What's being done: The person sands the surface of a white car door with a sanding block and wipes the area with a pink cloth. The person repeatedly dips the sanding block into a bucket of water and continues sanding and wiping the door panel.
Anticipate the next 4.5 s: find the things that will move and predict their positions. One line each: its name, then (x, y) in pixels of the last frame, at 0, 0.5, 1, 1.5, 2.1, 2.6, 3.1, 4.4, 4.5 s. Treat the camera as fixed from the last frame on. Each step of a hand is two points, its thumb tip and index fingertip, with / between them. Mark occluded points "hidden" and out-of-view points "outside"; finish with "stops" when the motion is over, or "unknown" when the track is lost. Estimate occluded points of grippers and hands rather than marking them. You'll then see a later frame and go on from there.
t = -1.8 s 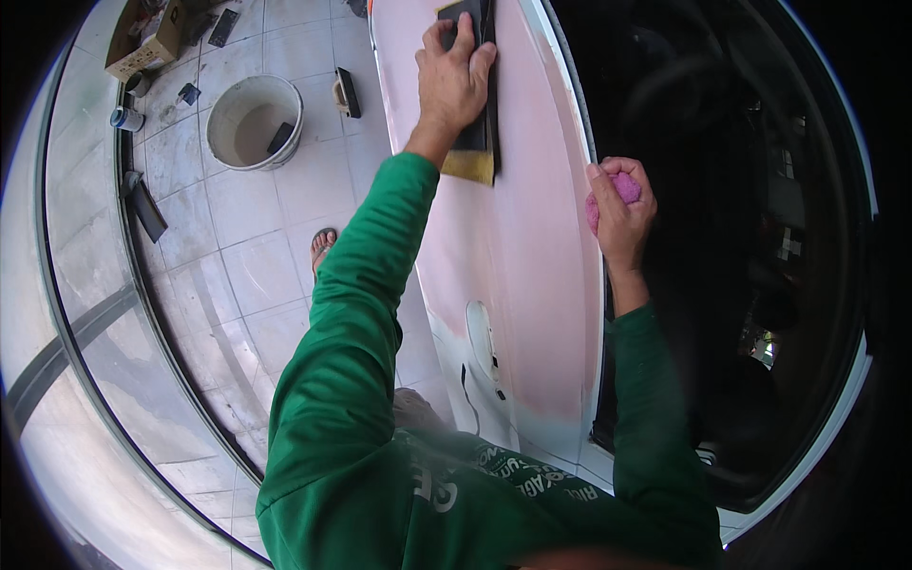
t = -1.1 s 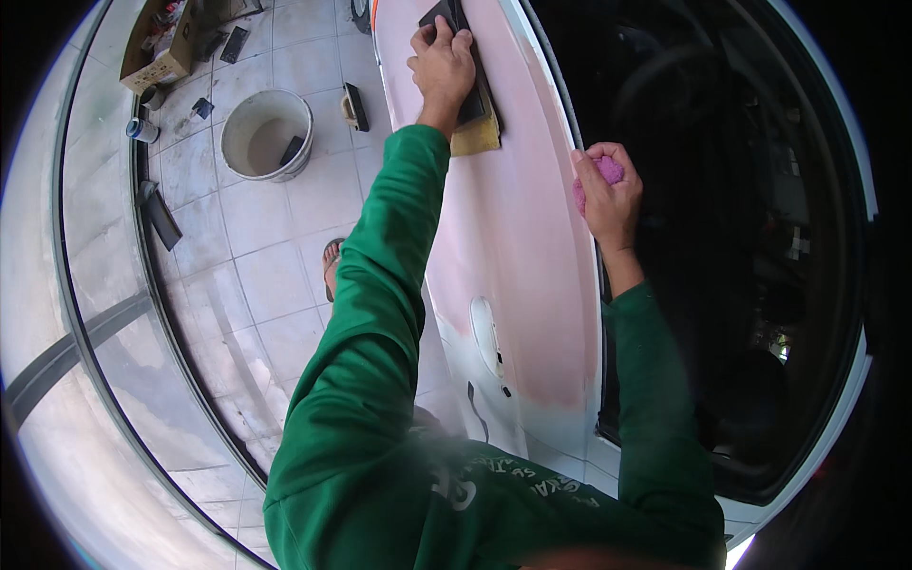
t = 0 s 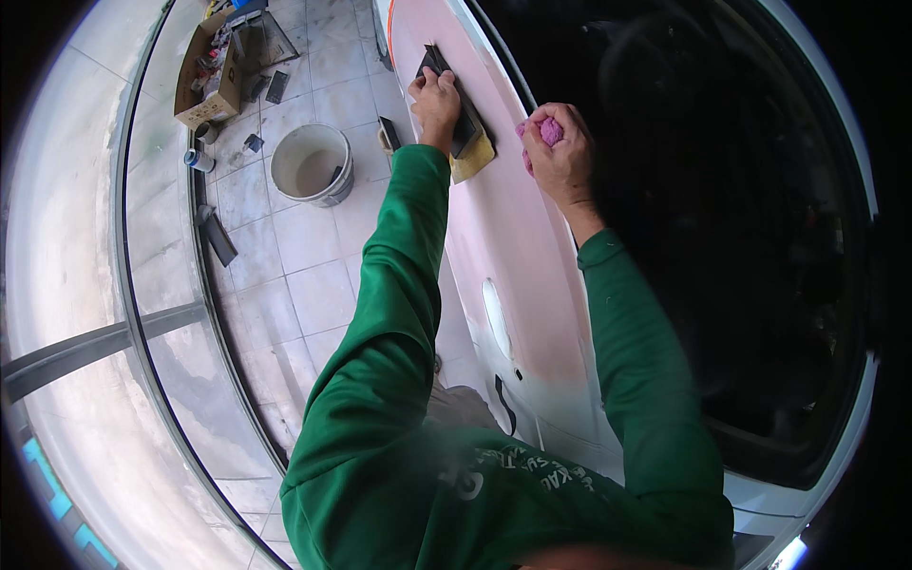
black sanding block with yellow-backed sandpaper: (462, 117) (462, 178) (495, 215) (512, 242) (418, 91) (431, 121) (447, 93) (494, 92) (484, 70)
pink cloth: (544, 135) (511, 134) (552, 110) (567, 128) (559, 144) (450, 142) (466, 235) (460, 176) (444, 139)
left hand: (448, 72)/(430, 68) (442, 119)/(434, 112) (498, 187)/(479, 158) (522, 223)/(499, 189) (404, 61)/(425, 66) (421, 121)/(454, 118) (417, 122)/(491, 106) (465, 122)/(528, 130) (453, 92)/(512, 98)
right hand: (528, 125)/(539, 122) (517, 96)/(528, 98) (538, 103)/(545, 100) (553, 117)/(557, 115) (550, 131)/(557, 131) (433, 125)/(480, 91) (511, 246)/(502, 226) (507, 140)/(503, 145) (489, 101)/(492, 108)

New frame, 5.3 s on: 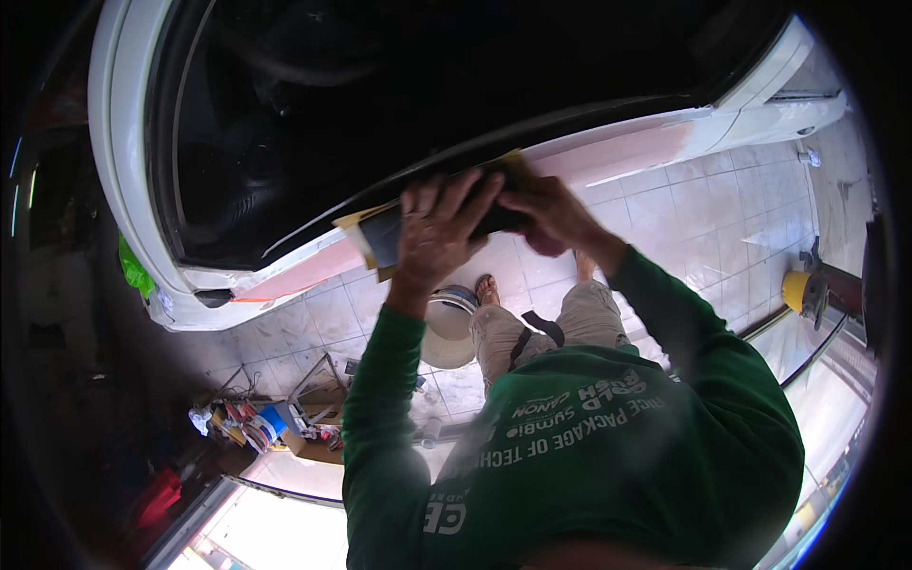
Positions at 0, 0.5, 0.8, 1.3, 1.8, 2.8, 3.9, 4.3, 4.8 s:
black sanding block with yellow-backed sandpaper: (439, 217) (531, 188) (582, 170) (363, 249) (605, 164) (611, 160) (596, 162) (466, 213) (299, 322)
pink cloth: (543, 241) (641, 210) (683, 199) (443, 276) (701, 193) (707, 185) (696, 193) (584, 227) (341, 336)
left hand: (484, 241)/(496, 180) (587, 207)/(603, 143) (643, 173)/(654, 121) (398, 266)/(393, 224) (664, 165)/(674, 123) (668, 160)/(688, 119) (647, 176)/(671, 127) (527, 218)/(540, 171) (316, 336)/(287, 311)
right hand: (505, 208)/(499, 194) (613, 167)/(595, 154) (669, 145)/(646, 143) (399, 244)/(399, 211) (678, 141)/(661, 140) (689, 132)/(673, 129) (673, 145)/(659, 139) (551, 182)/(545, 177) (305, 330)/(320, 319)

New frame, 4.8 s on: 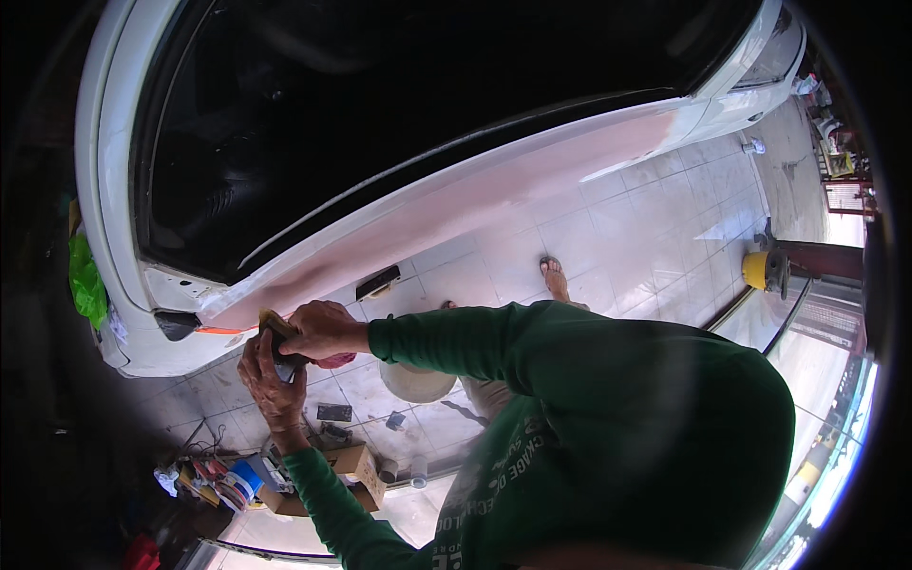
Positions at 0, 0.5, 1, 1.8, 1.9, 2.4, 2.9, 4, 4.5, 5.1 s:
black sanding block with yellow-backed sandpaper: (281, 346) (449, 373) (427, 384) (447, 383) (446, 381) (416, 358) stops
pink cloth: (335, 358) (524, 322) (480, 331) (440, 346) (435, 348) (410, 357) (414, 322) (291, 283) (357, 277) (576, 190)
left hand: (303, 361)/(271, 328) (470, 375)/(434, 369) (437, 366)/(415, 371) (431, 332)/(427, 335) (430, 330)/(425, 332) (442, 375)/(433, 372) (396, 340)/(385, 315) (296, 280)/(261, 286) (344, 289)/(339, 276) (558, 197)/(568, 196)
right hand: (293, 351)/(307, 340) (496, 318)/(496, 315) (456, 323)/(463, 322) (518, 299)/(522, 292) (516, 297)/(520, 291) (412, 339)/(414, 343) (526, 305)/(488, 285) (652, 111)/(625, 79) (647, 110)/(621, 72) (619, 108)/(593, 61)

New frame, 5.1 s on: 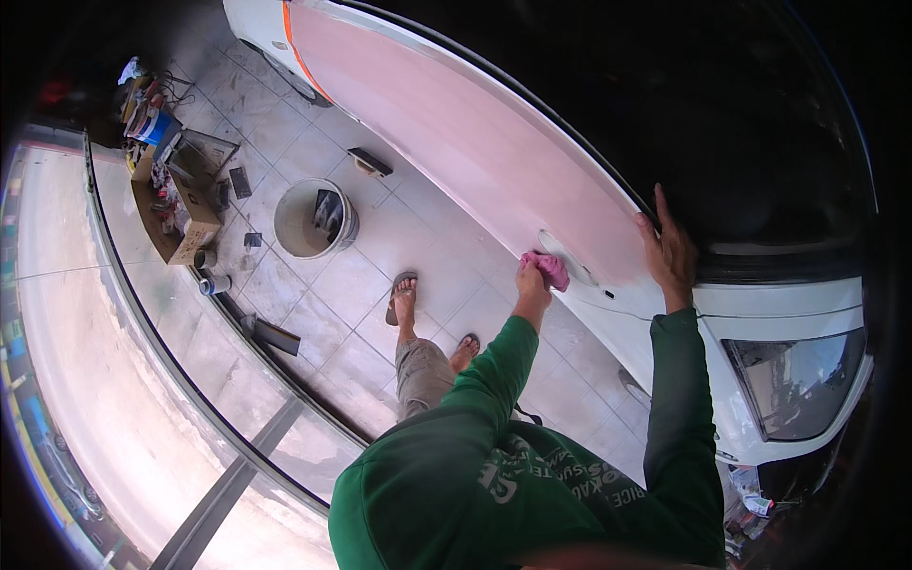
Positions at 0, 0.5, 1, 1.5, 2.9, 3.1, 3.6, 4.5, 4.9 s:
pink cloth: (547, 268) (341, 155) (330, 213) hidden hidden hidden hidden hidden hidden
black smartphone: hidden hidden hidden hidden hidden hidden (647, 541) (658, 536) (728, 503)
small black oblong gadget: hidden hidden hidden hidden hidden hidden hidden (787, 464) (761, 481)
left hand: (532, 255)/(538, 261) (345, 130)/(341, 124) (370, 242)/(357, 233) (586, 468)/(604, 442) (632, 411)/(628, 388) (681, 434)/(677, 419) (792, 470)/(808, 449) unknown
right hand: (641, 219)/(666, 192) (630, 220)/(666, 191) (488, 392)/(492, 382) (521, 458)/(523, 453) unknown

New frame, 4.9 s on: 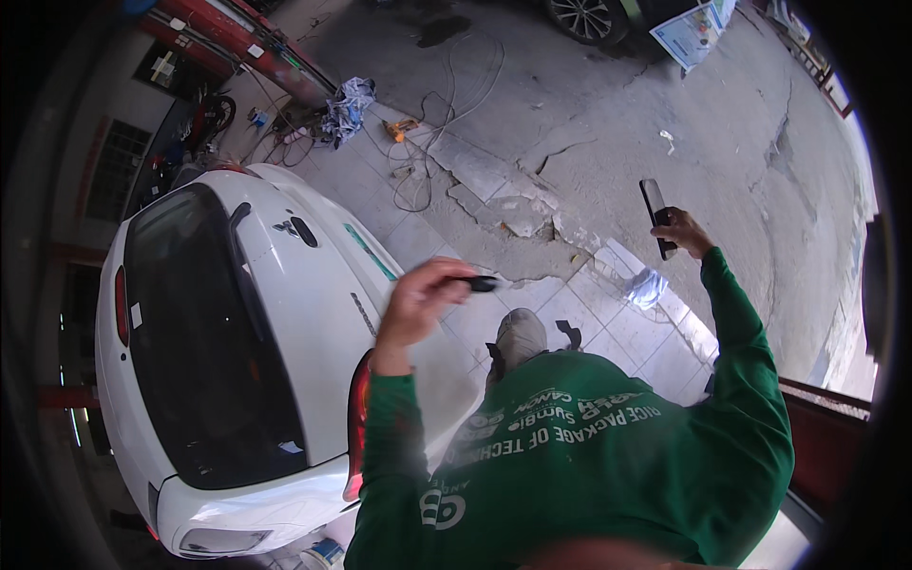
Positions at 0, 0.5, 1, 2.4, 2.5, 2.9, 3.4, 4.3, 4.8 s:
black smartphone: (657, 218) (542, 144) (570, 99) outside (378, 8) outside outside outside outside
left hand: (456, 293)/(464, 280) (589, 115)/(615, 116) (436, 181)/(427, 193) (357, 41)/(358, 46) (351, 47)/(354, 52) (339, 37)/(342, 40) (298, 16)/(298, 20) (291, 6)/(291, 9) (299, 1)/(300, 3)
right hand: (655, 234)/(658, 222) (545, 155)/(548, 155) (548, 117)/(563, 126) (404, 9)/(407, 12) (385, 3)/(390, 6) outside outside outside outside

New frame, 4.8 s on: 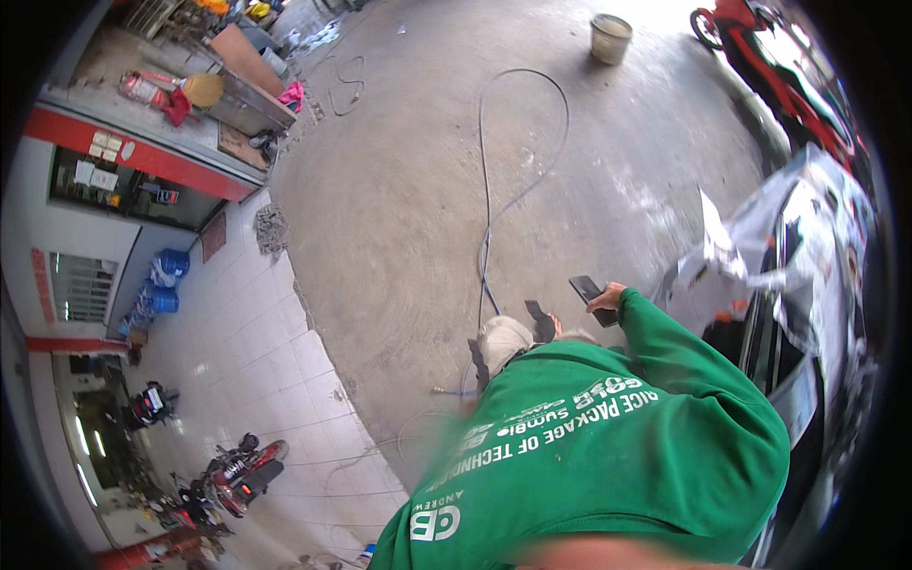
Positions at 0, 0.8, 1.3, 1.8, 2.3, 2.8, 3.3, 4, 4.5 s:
black smartphone: (591, 299) (490, 108) (419, 41) (392, 14) (383, 3) outside outside outside outside
left hand: (481, 388)/(480, 388) (352, 102)/(354, 107) outside outside outside outside outside (275, 17)/(276, 19) (260, 1)/(260, 3)
right hand: (588, 311)/(603, 309) (481, 111)/(499, 118) (415, 42)/(430, 44) (385, 17)/(397, 21) (376, 6)/(382, 10) outside outside outside outside

